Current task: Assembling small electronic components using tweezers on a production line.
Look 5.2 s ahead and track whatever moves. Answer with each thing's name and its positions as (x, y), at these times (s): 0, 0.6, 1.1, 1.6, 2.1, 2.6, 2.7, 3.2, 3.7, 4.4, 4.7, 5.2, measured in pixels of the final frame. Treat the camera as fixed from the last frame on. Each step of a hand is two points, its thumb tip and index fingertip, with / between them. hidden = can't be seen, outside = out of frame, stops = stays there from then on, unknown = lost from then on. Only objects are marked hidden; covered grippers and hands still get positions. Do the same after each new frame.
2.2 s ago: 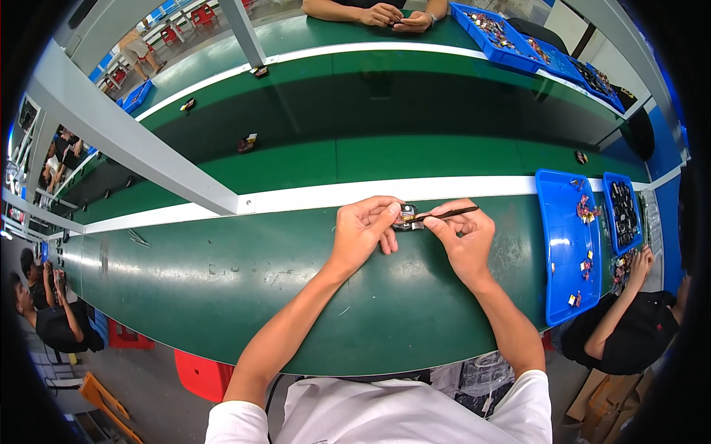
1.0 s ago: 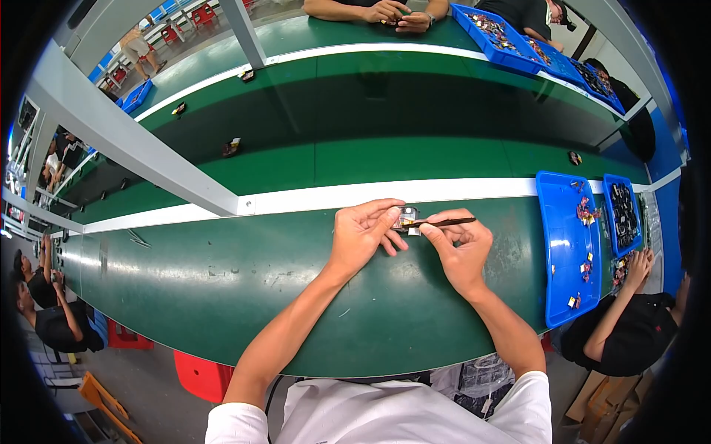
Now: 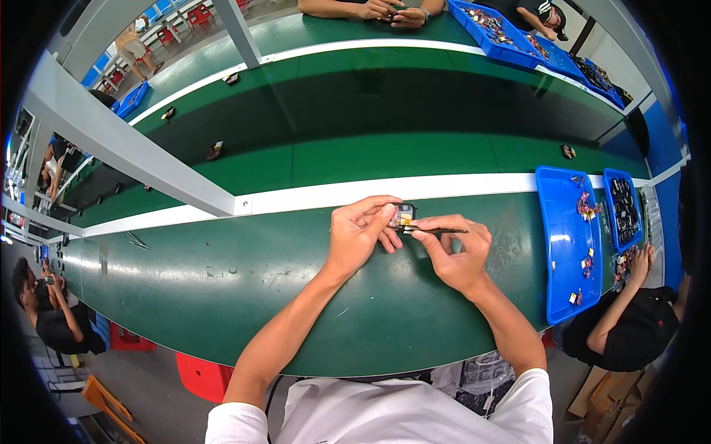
black tweezers: (439, 231) (436, 235) (436, 236) (432, 241) (439, 218) (439, 210) (450, 208) (464, 195) (460, 197) (454, 196) stops
small black electronic module: (404, 218) (403, 216) (404, 215) (401, 216) (380, 171) (292, 157) (270, 155) stops
right hand: (419, 230)/(425, 225) (418, 233)/(424, 229) (420, 232)/(423, 231) (418, 234)/(420, 237) (429, 218)/(434, 214) (430, 208)/(435, 205) (434, 208)/(441, 215) (452, 196)/(458, 190) (448, 198)/(456, 192) (443, 200)/(450, 192) stops

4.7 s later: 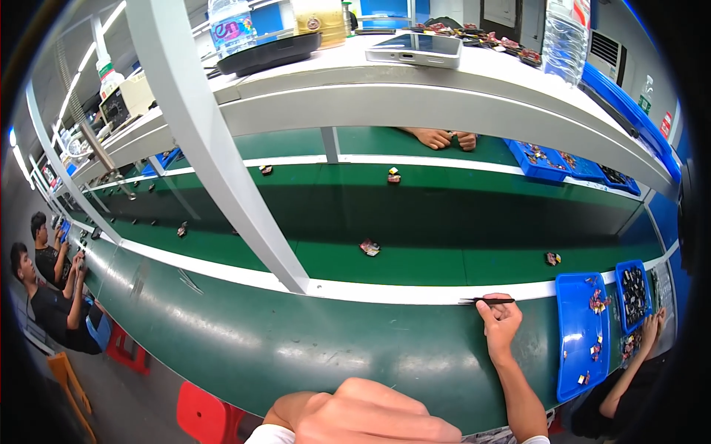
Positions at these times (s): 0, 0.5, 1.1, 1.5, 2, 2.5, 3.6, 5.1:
black tweezers: (490, 301) (490, 300) (476, 294) (472, 294) (469, 295) (485, 299) (483, 299) (474, 302)
small black electronic module: (553, 259) (553, 259) (553, 259) (553, 259) (553, 259) (553, 259) (553, 259) (490, 265)
left hand: outside (455, 413)/(468, 410) (450, 26)/(382, 9) (432, 59)/(373, 37) (431, 2)/outside (461, 318)/(447, 328) (456, 343)/(441, 347) (462, 256)/(457, 257)
right hand: (481, 303)/(487, 298) (482, 302)/(488, 296) (467, 296)/(474, 294) (462, 297)/(468, 293) (458, 300)/(465, 294) (476, 301)/(482, 298) (474, 304)/(477, 299) (467, 305)/(470, 300)

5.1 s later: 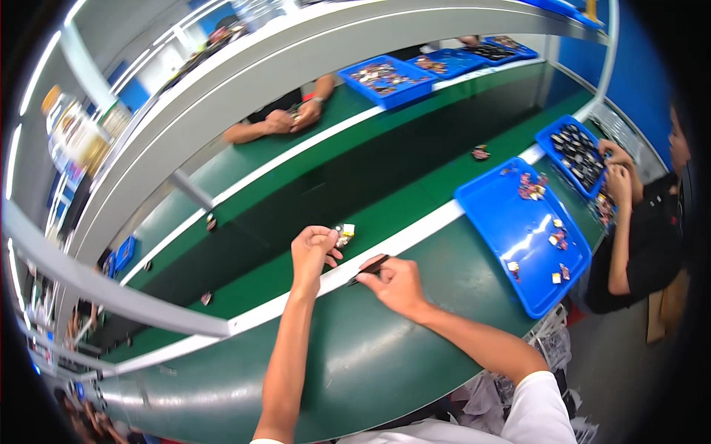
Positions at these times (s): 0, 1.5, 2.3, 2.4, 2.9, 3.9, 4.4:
black tweezers: (370, 268) (385, 271) (387, 269) (387, 269) (390, 272) (386, 275) (384, 274)
small black electronic module: (342, 234) (370, 275) stops
left hand: (334, 232)/(332, 234) (349, 276)/(352, 270) stops
right hand: (363, 274)/(364, 267) (379, 277)/(382, 267) (380, 275)/(383, 269) (380, 276)/(383, 270) (379, 279)/(382, 272) stops

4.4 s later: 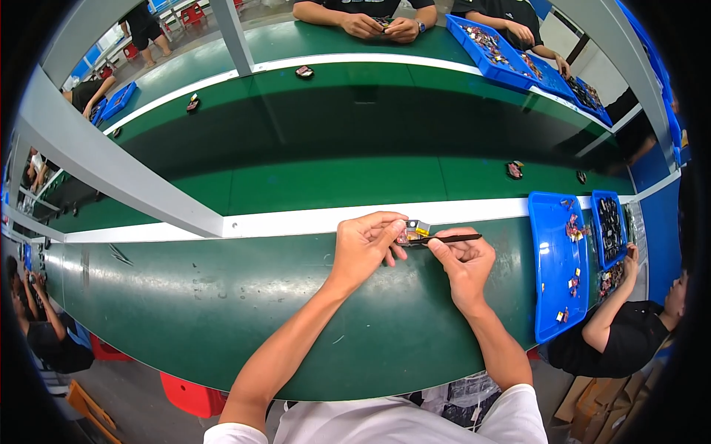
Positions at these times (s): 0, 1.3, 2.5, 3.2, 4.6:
black tweezers: (444, 239) (443, 240) (439, 257) (447, 228) (448, 228)
small black electronic module: (413, 233) (414, 232) (421, 234) (366, 167) (292, 162)
small black electronic module: (514, 170) (514, 170) (514, 170) (514, 170) (438, 236)
left hand: (401, 223)/(408, 219) (397, 221)/(404, 220) (405, 234)/(406, 225) (349, 168)/(346, 163) (397, 210)/(394, 211)
right hand: (432, 241)/(439, 235) (432, 244)/(439, 237) (424, 254)/(429, 254) (436, 231)/(442, 226) (438, 229)/(444, 225)

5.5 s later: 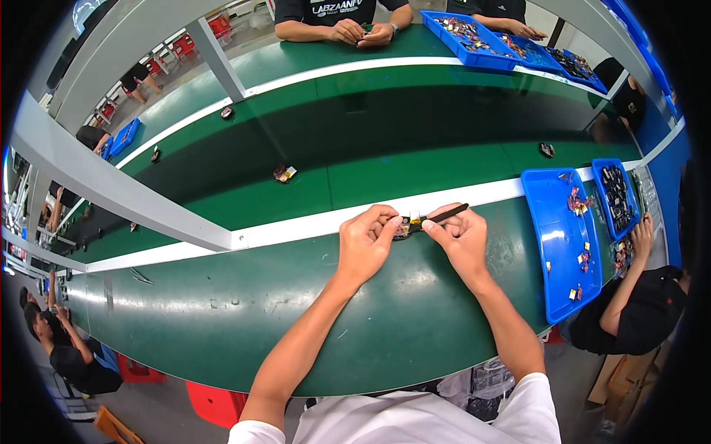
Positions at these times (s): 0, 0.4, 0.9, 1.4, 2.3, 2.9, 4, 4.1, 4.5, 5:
black tweezers: (438, 218) (439, 217) (436, 224) (434, 226) (437, 227) (434, 224) (432, 233) (431, 235) (429, 243) (424, 244)
right hand: (426, 223)/(431, 218) (427, 222)/(432, 216) (423, 229)/(429, 222) (422, 230)/(428, 225) (423, 229)/(429, 225) (422, 230)/(428, 223) (419, 234)/(424, 230) (418, 235)/(423, 230) (416, 240)/(419, 238) (412, 240)/(415, 240)

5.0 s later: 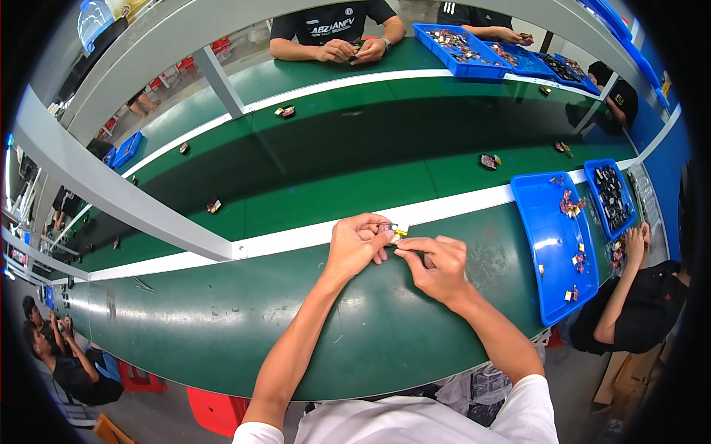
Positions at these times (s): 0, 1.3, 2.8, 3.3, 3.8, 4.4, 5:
black tweezers: (416, 251) (410, 250) (414, 242) (424, 232) stops
small black electronic module: (392, 234) (389, 237) (280, 191) stops
small black electronic module: (490, 162) (490, 162) (446, 165) (382, 242) (373, 240) stops
left hand: (391, 232)/(391, 225) (384, 232)/(385, 227) (430, 158)/(422, 161) (374, 228)/(376, 225) (376, 231)/(376, 228) stops
right hand: (404, 248)/(406, 247) (404, 247)/(406, 244) (404, 243)/(410, 240) (411, 237)/(416, 229) stops

